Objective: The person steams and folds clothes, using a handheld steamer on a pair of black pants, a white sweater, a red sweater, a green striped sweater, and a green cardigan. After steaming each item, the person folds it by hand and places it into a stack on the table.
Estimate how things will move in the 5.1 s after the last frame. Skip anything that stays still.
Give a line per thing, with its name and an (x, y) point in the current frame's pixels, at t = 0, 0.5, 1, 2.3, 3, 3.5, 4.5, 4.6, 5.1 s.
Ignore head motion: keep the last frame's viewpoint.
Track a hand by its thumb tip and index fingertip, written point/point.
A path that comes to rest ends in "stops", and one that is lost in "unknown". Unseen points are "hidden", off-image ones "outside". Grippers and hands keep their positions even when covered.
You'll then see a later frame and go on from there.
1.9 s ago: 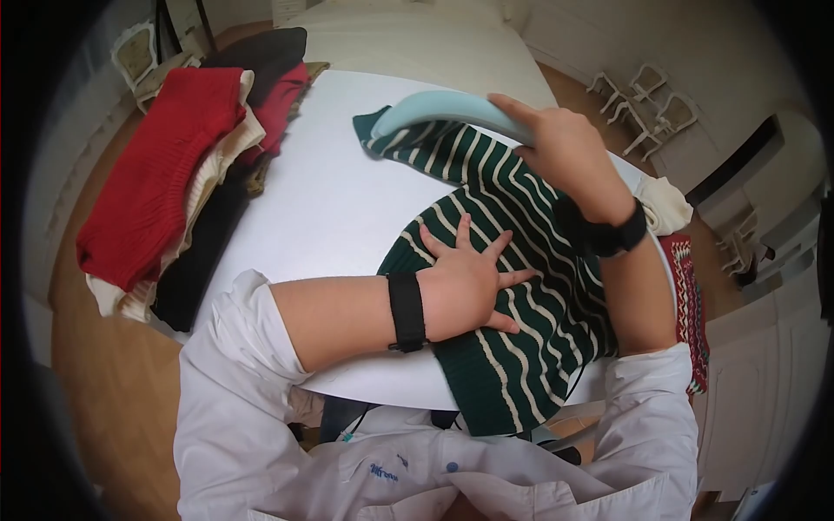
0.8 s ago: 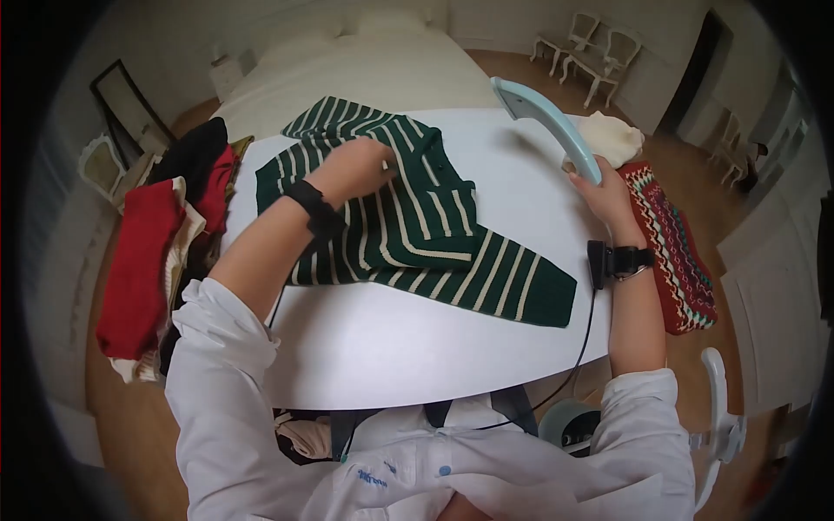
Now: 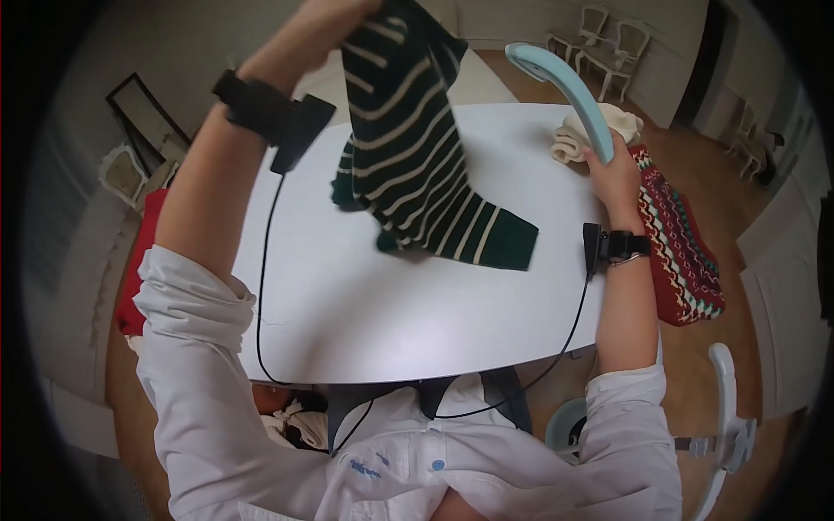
light blue handheld steamer: (571, 83) (584, 79) (569, 86) (581, 71) (575, 65) (471, 147) (456, 143) stops
green striped sweater: (407, 150) (407, 226) (403, 240) (362, 198) (373, 217) (376, 225) stops
left hand: (366, 6)/(369, 4) (300, 127)/(302, 107) (333, 207)/(300, 193) (556, 186)/(553, 148) (435, 155)/(429, 127) (368, 203)/(358, 152) stops
right hand: (586, 149)/(604, 130) (597, 145)/(616, 125) (585, 147)/(603, 124) (594, 141)/(615, 116) (595, 138)/(615, 107) (528, 189)/(506, 140) (518, 191)/(506, 145) stops

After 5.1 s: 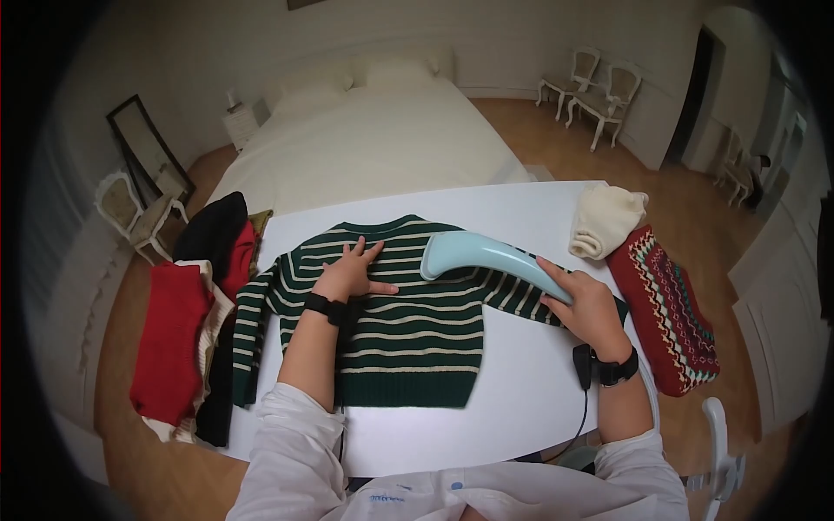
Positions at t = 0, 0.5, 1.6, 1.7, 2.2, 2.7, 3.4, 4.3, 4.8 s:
light blue handheld steamer: (493, 254) (489, 252) (491, 252) (492, 252) (481, 251) (428, 233) (451, 249) (358, 272) (311, 241)
right hand: (548, 301)/(541, 258) (548, 301)/(544, 258) (547, 299)/(548, 258) (547, 300)/(548, 258) (546, 301)/(529, 262) (507, 257)/(461, 227) (544, 280)/(490, 241) (445, 293)/(388, 261) (372, 244)/(337, 225)

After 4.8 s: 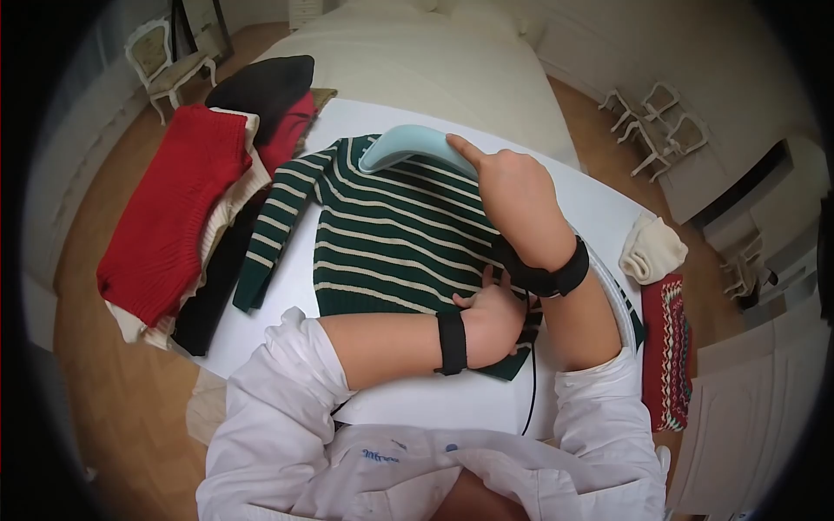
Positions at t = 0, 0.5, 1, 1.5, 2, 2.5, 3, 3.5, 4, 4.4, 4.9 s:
light blue handheld steamer: (420, 141) (548, 242) (500, 195) (453, 221) (379, 205) (385, 251) (457, 286) (401, 305) (543, 302) (462, 223) (478, 279)
left hand: (506, 350)/(514, 301) (469, 337)/(465, 277) (464, 340)/(457, 274) (467, 360)/(463, 307) (469, 367)/(453, 323) (439, 377)/(444, 357) (352, 223)/(362, 201) (324, 220)/(351, 188) (322, 218)/(352, 186) stops
right hand: (492, 176)/(459, 137) (624, 303)/(601, 253) (578, 258)/(552, 205) (551, 272)/(509, 219) (494, 258)/(434, 209) (508, 287)/(438, 247) (570, 322)/(519, 285) (519, 325)/(450, 300) (637, 350)/(604, 309) (556, 277)/(514, 230) (586, 325)/(534, 287)

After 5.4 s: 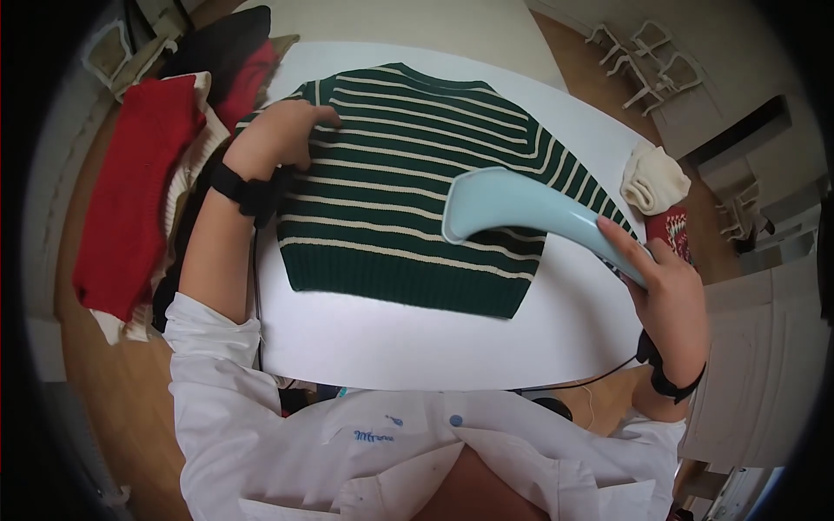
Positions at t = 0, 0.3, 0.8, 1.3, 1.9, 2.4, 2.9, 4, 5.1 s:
light blue handheld steamer: (540, 207) (461, 117) (539, 184) (568, 276) (572, 282) (622, 196) (583, 150) (630, 205) (631, 213)
left hand: (291, 164)/(331, 123) (297, 165)/(342, 122) (298, 163)/(343, 123) (300, 160)/(343, 123) (293, 139)/(339, 117) (445, 198)/(471, 183) (454, 226)/(481, 200) (442, 232)/(478, 199) unknown
right hand: (639, 274)/(604, 220) (559, 187)/(516, 125) (633, 257)/(599, 199) (665, 316)/(636, 276) (657, 336)/(634, 298) (669, 276)/(661, 221) (629, 227)/(621, 169) (668, 278)/(667, 226) (663, 291)/(667, 242)

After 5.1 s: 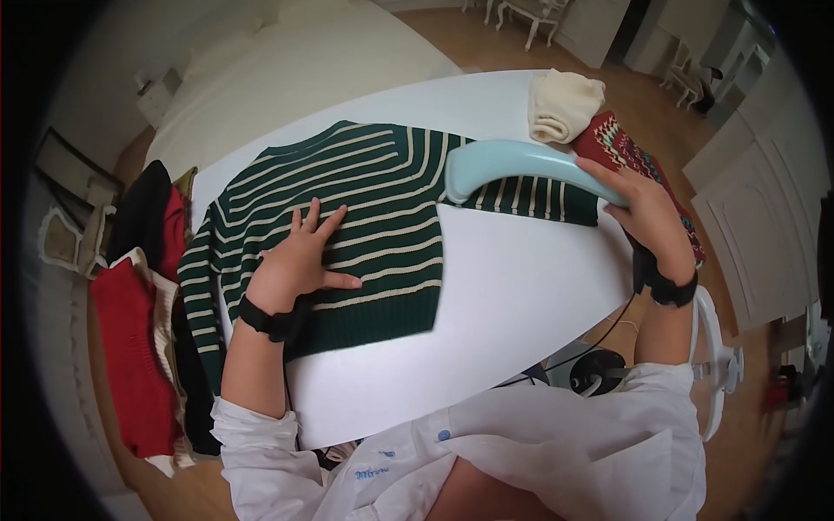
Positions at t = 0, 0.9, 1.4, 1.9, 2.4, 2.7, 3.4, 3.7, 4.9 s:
light blue handheld steamer: (529, 158) (536, 173) (644, 228) (605, 189) (473, 140) (362, 151) (496, 168) (547, 192) (478, 156)
green striped sweater: (334, 233) (334, 233) (334, 233) (334, 233) (334, 233) (334, 233) (363, 242) (402, 237) (405, 256)
right hand: (611, 212)/(580, 163) (602, 241)/(593, 188) (690, 297)/(697, 248) (654, 259)/(660, 210) (543, 185)/(527, 139) (444, 191)/(416, 141) (593, 236)/(547, 189) (639, 273)/(608, 222) (586, 194)/(532, 153)

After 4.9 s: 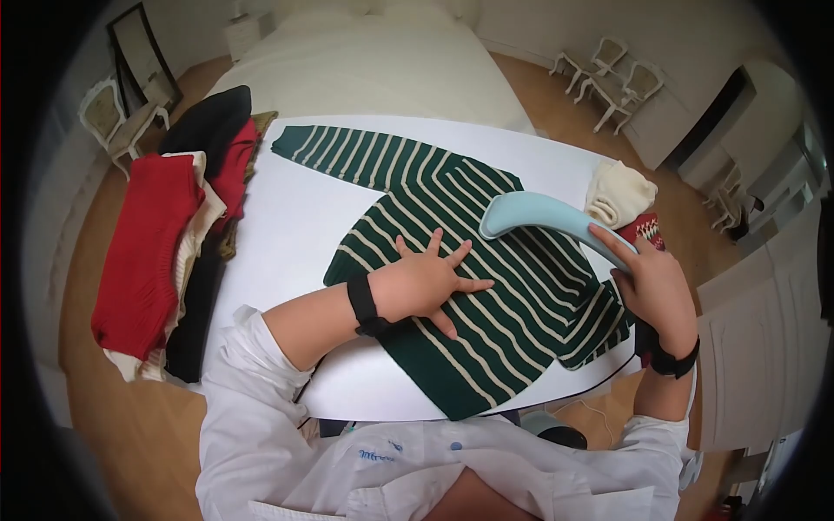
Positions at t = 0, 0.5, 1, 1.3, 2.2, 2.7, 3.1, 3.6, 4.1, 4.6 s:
light blue handheld steamer: (553, 214) (420, 151) (390, 132) (486, 140) (418, 156) (543, 214) (471, 193) (399, 152) (387, 151) (395, 147)
green striped sweater: (470, 280) (470, 280) (470, 280) (470, 280) (475, 282) (497, 305) (479, 293) stops
left hand: (441, 342)/(487, 287) (446, 345)/(491, 286) (446, 343)/(490, 276) (433, 282)/(439, 215) (460, 279)/(459, 237) (467, 312)/(486, 293) (465, 320)/(488, 305) stops
right hand: (622, 273)/(596, 226) (500, 186)/(452, 148) (470, 173)/(433, 120) (560, 177)/(530, 134) (484, 182)/(465, 138) (610, 263)/(595, 212) (551, 237)/(515, 194) (475, 181)/(433, 143) (460, 181)/(419, 140) (470, 182)/(429, 141)

